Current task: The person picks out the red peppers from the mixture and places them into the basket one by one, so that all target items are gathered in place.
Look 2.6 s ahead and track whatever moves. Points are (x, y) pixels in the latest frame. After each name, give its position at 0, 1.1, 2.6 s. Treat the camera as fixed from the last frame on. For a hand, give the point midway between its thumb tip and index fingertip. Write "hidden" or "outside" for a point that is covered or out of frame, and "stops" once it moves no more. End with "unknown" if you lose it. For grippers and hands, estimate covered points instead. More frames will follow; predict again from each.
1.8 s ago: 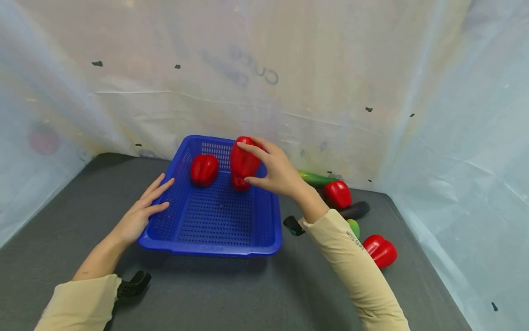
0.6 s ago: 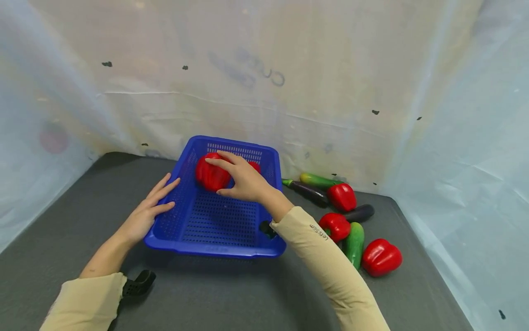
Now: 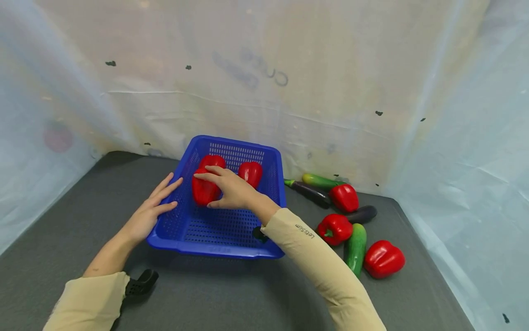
right hand: (196, 191) (194, 195) (209, 170)

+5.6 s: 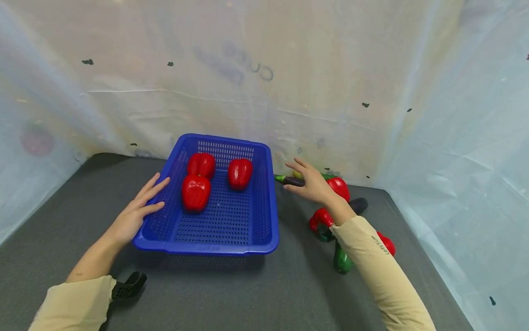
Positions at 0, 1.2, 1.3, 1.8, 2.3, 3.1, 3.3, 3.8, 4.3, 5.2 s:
red bell pepper: (337, 190) (337, 190) (337, 190) (337, 190) (336, 191) (339, 192) (338, 191) (337, 185) (335, 182) (324, 180)
right hand: (280, 176) (309, 189) (311, 189) (319, 191) (330, 191) (334, 191) (333, 190) (333, 184) (331, 182) (319, 182)

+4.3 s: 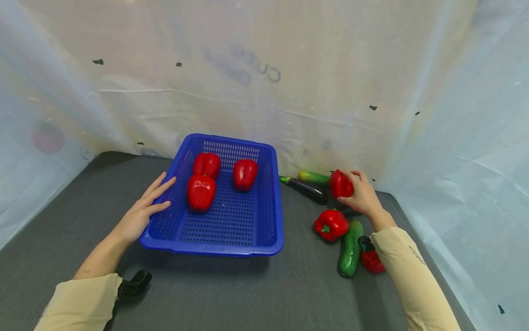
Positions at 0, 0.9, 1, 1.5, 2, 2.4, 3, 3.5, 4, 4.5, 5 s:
red bell pepper: (341, 185) (331, 182) (329, 183) (319, 180) (311, 178) (305, 176) (295, 175) (289, 171) (277, 169) (262, 175) (254, 184)
right hand: (336, 185) (324, 184) (322, 184) (312, 180) (304, 179) (299, 178) (289, 178) (283, 174) (271, 171) (256, 175) (245, 184)

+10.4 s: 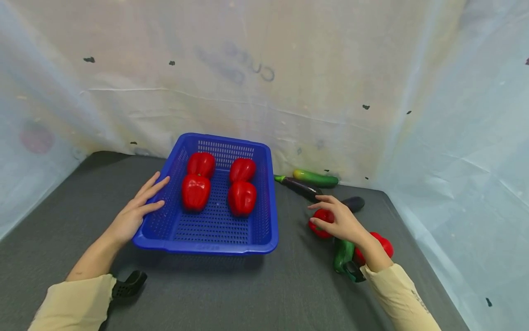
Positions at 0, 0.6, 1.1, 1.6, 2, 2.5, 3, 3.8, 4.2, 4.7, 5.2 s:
red bell pepper: (324, 223) (324, 223) (323, 222) (322, 224) (317, 228) (314, 227) (313, 225) (311, 211) (308, 205) (302, 196) (294, 190)
right hand: (306, 217) (312, 222) (311, 223) (315, 224) (312, 226) (309, 227) (308, 226) (306, 215) (304, 209) (299, 200) (292, 194)

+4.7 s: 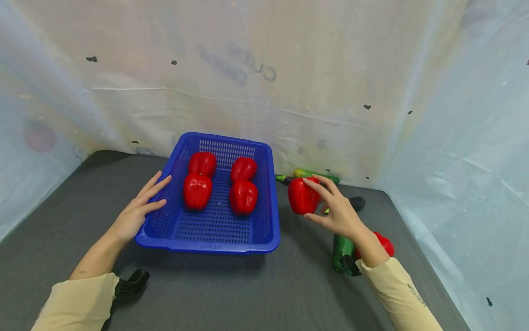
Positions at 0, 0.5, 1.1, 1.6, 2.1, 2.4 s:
red bell pepper: (303, 196) (296, 189) (281, 182) (265, 180) (247, 187) (239, 193)
right hand: (301, 200) (293, 194) (277, 184) (259, 182) (241, 189) (231, 194)

